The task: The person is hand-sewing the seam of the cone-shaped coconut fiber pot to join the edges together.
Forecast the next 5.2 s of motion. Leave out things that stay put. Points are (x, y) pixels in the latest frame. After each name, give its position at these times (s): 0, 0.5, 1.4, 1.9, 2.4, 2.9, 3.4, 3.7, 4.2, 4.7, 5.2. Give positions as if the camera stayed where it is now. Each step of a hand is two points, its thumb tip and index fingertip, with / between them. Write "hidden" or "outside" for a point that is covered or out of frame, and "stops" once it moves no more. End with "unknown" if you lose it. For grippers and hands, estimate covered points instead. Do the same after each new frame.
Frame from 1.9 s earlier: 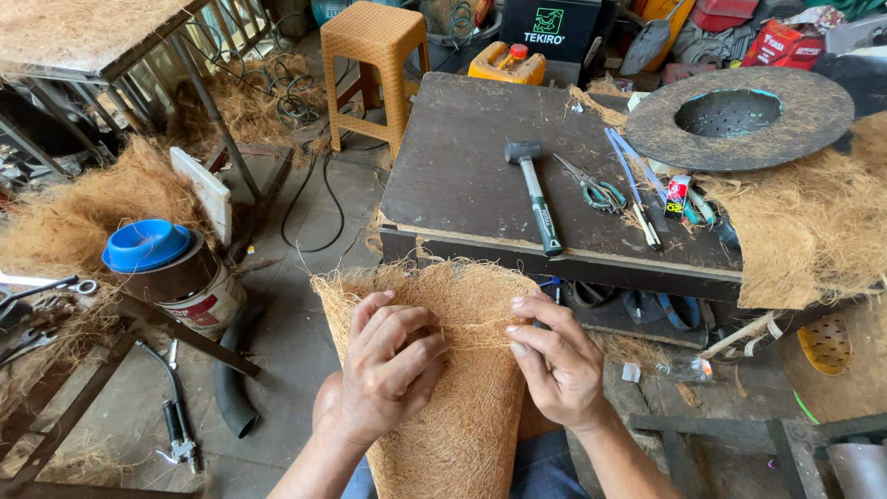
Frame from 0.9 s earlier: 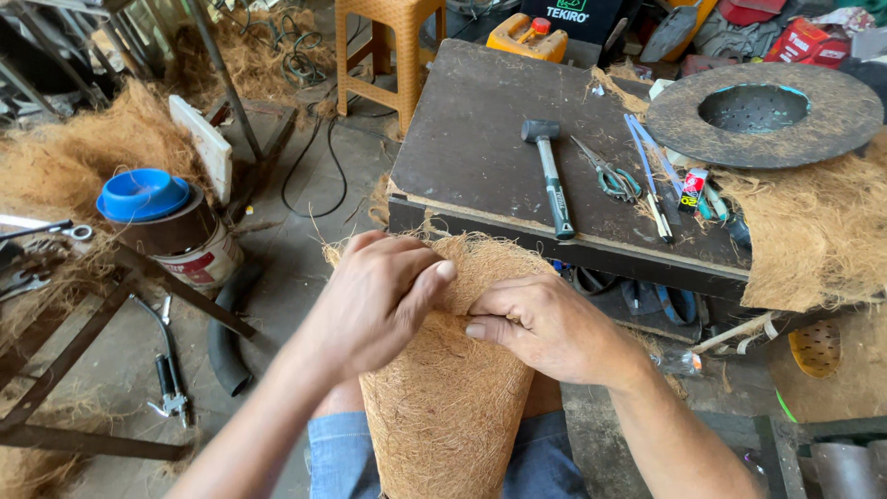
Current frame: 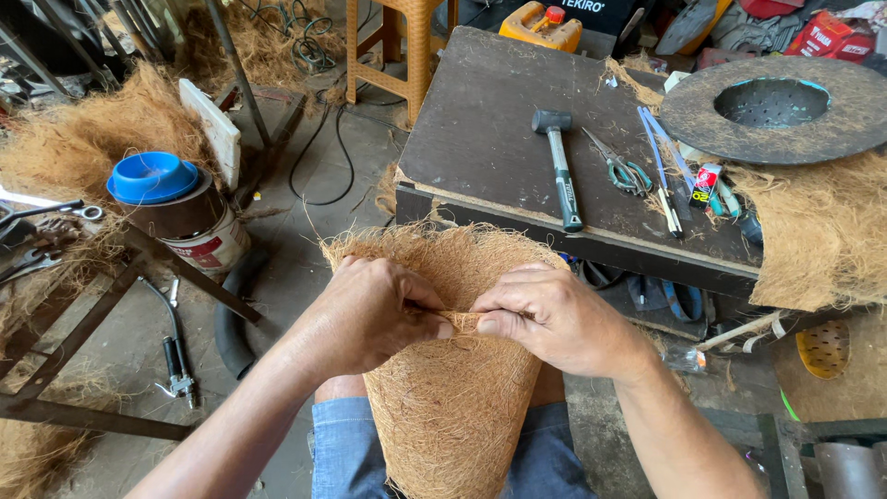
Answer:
cone-shaped coconut fiber pot: (449, 363) (451, 360) (438, 352) (434, 377) (434, 379) (454, 371) (471, 383) (472, 390) (468, 387) (466, 390) (417, 386)
left hand: (441, 328)/(450, 319) (434, 336)/(440, 325) (413, 321)/(410, 310) (429, 328)/(431, 316) (438, 327)/(441, 318) (439, 314)/(451, 296) (449, 318)/(477, 322) (462, 348)/(489, 325) (469, 299)/(464, 317) (460, 358)/(456, 354) (429, 368)/(417, 358)
right hand: (472, 314)/(464, 317) (560, 276)/(531, 293) (557, 231)/(523, 231) (447, 304)/(441, 306) (449, 309)/(443, 309) (513, 298)/(506, 302) (505, 313)/(489, 304) (506, 325)/(497, 315) (514, 332)/(513, 332) (503, 317)/(500, 324) (592, 277)/(529, 276)

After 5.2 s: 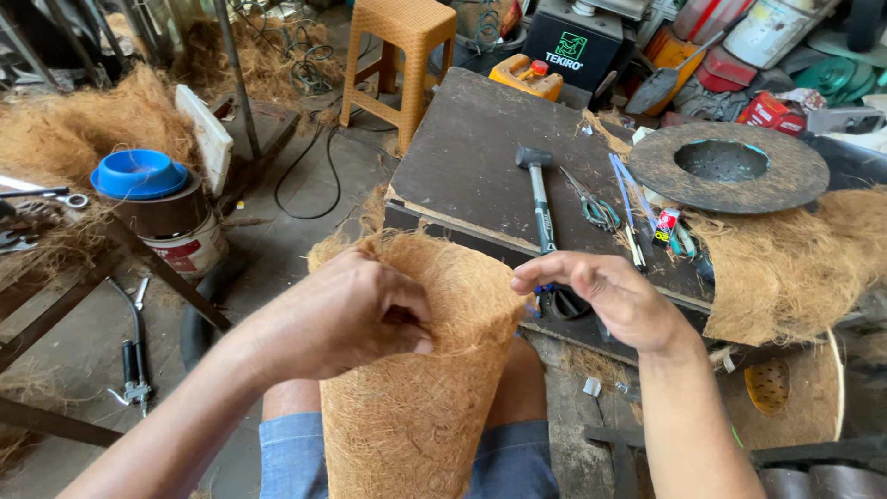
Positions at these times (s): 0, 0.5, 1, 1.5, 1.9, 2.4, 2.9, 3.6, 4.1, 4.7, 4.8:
cone-shaped coconut fiber pot: (416, 367) (429, 366) (442, 368) (450, 375) (454, 381) (441, 385) (437, 384) (437, 389) (472, 384) (480, 382) (483, 384)
left hand: (428, 351)/(418, 342) (415, 348)/(403, 350) (432, 339)/(404, 344) (440, 346)/(403, 349) (449, 358)/(403, 356) (442, 360)/(401, 360) (431, 363)/(393, 362) (438, 390)/(437, 289) (440, 331)/(453, 333) (449, 342)/(471, 351) (457, 347)/(475, 356)
right hand: (578, 274)/(521, 277) (624, 268)/(575, 266) (489, 324)/(476, 315) (488, 336)/(490, 339) (474, 348)/(442, 325) (450, 355)/(452, 346) (604, 258)/(553, 233) (462, 345)/(450, 338) (534, 339)/(519, 332) (518, 335)/(494, 335) (507, 347)/(498, 346)

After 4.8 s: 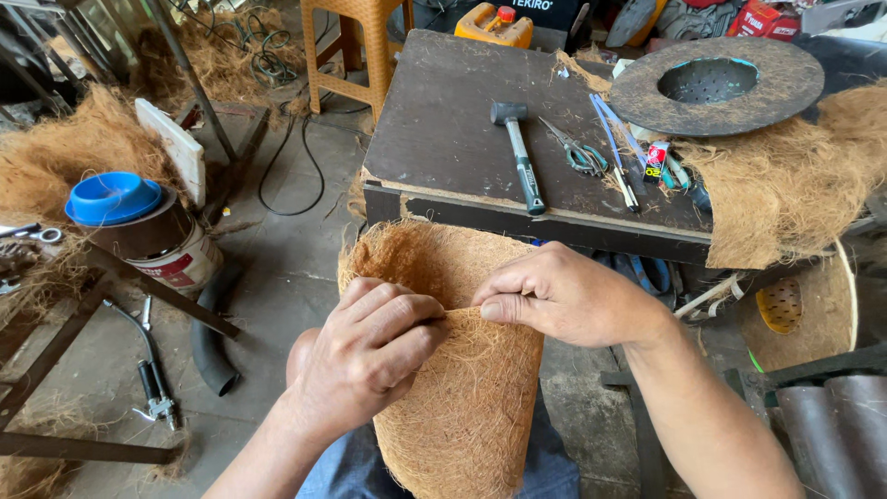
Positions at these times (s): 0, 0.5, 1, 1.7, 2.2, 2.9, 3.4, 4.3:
cone-shaped coconut fiber pot: (457, 358) (448, 364) (450, 371) (419, 371) (423, 365) (429, 366) (438, 366) (439, 376)
left hand: (420, 326)/(443, 332) (410, 258)/(432, 299) (438, 352)/(434, 362) (427, 367)/(375, 372) (425, 370)/(373, 367) (428, 359)/(374, 358) (424, 355)/(369, 359) (434, 357)/(387, 365)
right hand: (479, 316)/(474, 315) (481, 326)/(481, 322) (505, 304)/(488, 316) (571, 219)/(535, 229) (508, 276)/(481, 269) (478, 335)/(480, 330) (490, 330)/(454, 314) (447, 352)/(453, 345)

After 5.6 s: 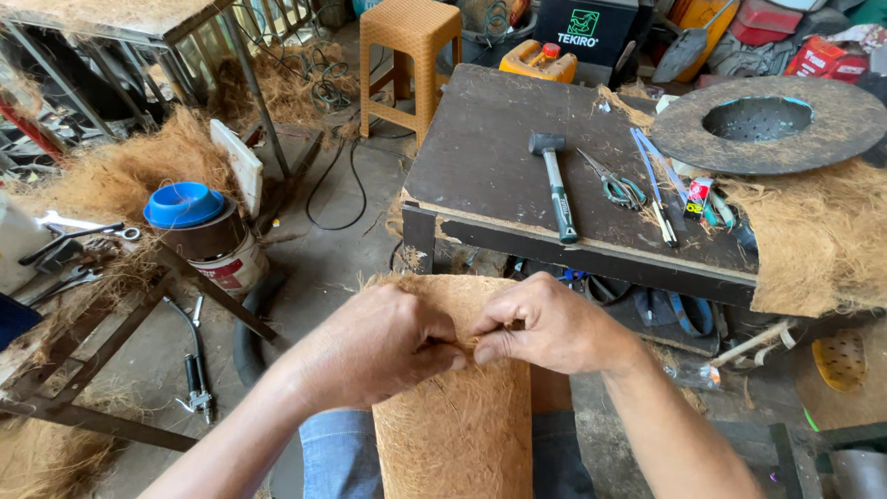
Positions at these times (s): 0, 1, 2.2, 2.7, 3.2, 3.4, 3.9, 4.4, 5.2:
cone-shaped coconut fiber pot: (452, 391) (472, 365) (479, 362) (467, 371) (466, 381) (465, 382) (465, 380) (481, 376) (458, 384)
left hand: (459, 356)/(447, 364) (456, 322)/(468, 323) (463, 331)/(476, 325) (464, 309)/(447, 339) (472, 348)/(437, 355) (472, 347)/(434, 355) (468, 346)/(426, 357) (472, 349)/(431, 361) (468, 378)/(439, 386)
right hand: (472, 359)/(475, 348) (547, 338)/(541, 329) (505, 332)/(508, 333) (498, 327)/(503, 339) (503, 340)/(507, 342) (504, 343)/(498, 330) (526, 324)/(510, 321) (499, 349)/(505, 346) (608, 302)/(586, 294)

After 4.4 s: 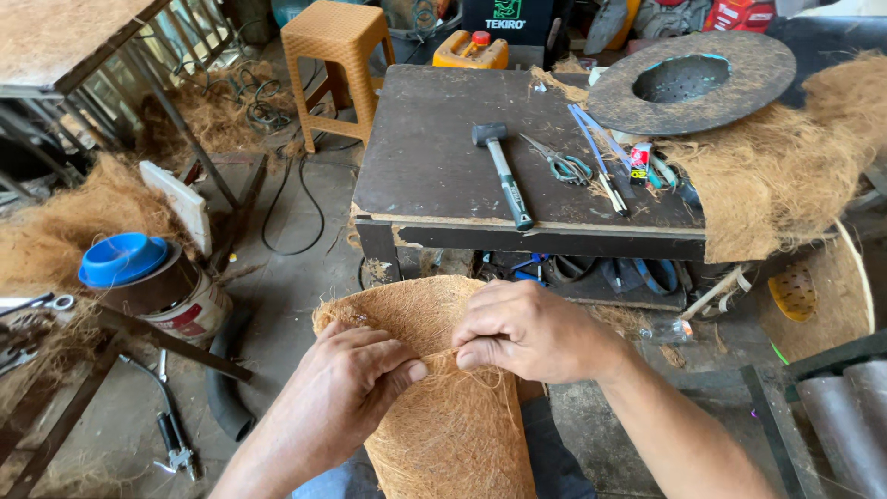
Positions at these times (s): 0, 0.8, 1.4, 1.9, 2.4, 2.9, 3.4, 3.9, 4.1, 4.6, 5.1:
cone-shaped coconut fiber pot: (441, 395) (420, 406) (426, 414) (436, 409) (434, 395) (422, 385) (422, 371) (418, 369) (419, 371) (403, 388) (397, 382)
left hand: (427, 368)/(388, 388) (428, 399)/(403, 411) (438, 399)/(418, 408) (443, 399)/(423, 409) (409, 407)/(393, 409) (396, 391)/(384, 400) (402, 377)/(369, 395) (407, 379)/(377, 395) (415, 373)/(382, 395) (421, 361)/(394, 381) (379, 352)/(385, 355)
right hand: (453, 364)/(461, 358) (558, 293)/(537, 287) (456, 386)/(462, 375) (499, 333)/(463, 325) (499, 315)/(473, 312) (454, 344)/(447, 350) (467, 304)/(443, 317) (465, 337)/(460, 339) (458, 318)/(430, 316) (421, 366)/(427, 362) (451, 347)/(462, 347)

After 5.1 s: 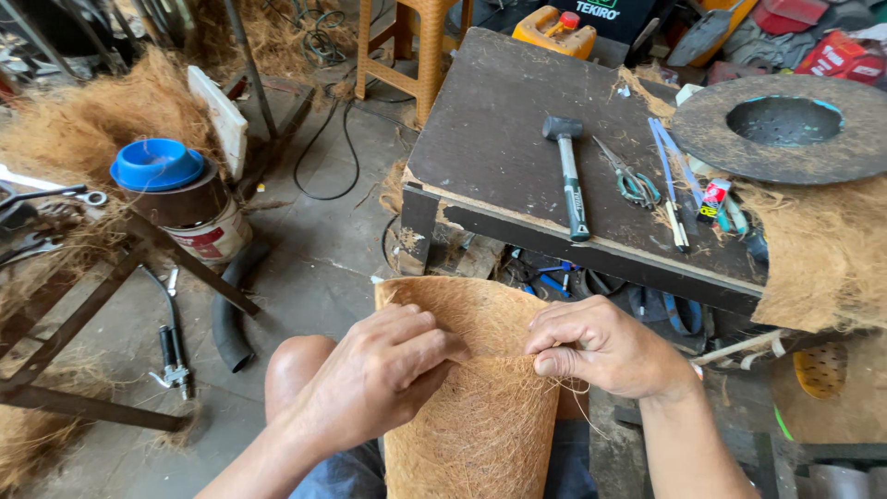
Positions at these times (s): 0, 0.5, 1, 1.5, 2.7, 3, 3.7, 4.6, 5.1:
cone-shaped coconut fiber pot: (464, 391) (473, 394) (445, 387) (441, 398) (453, 416) (458, 393) (449, 395) (438, 407) (442, 407)
left hand: (452, 354)/(460, 360) (456, 361)/(479, 367) (449, 316)/(449, 345) (463, 374)/(430, 387) (474, 394)/(451, 392) (461, 404)/(478, 363) (437, 386)/(472, 370) (457, 371)/(453, 374) (459, 370)/(455, 373)
right hand: (533, 369)/(535, 367) (507, 373)/(504, 371) (496, 385)/(503, 385) (496, 370)/(503, 374) (557, 353)/(506, 341) (575, 308)/(523, 321) (493, 369)/(488, 366) (482, 370)/(488, 367) (518, 340)/(491, 337)

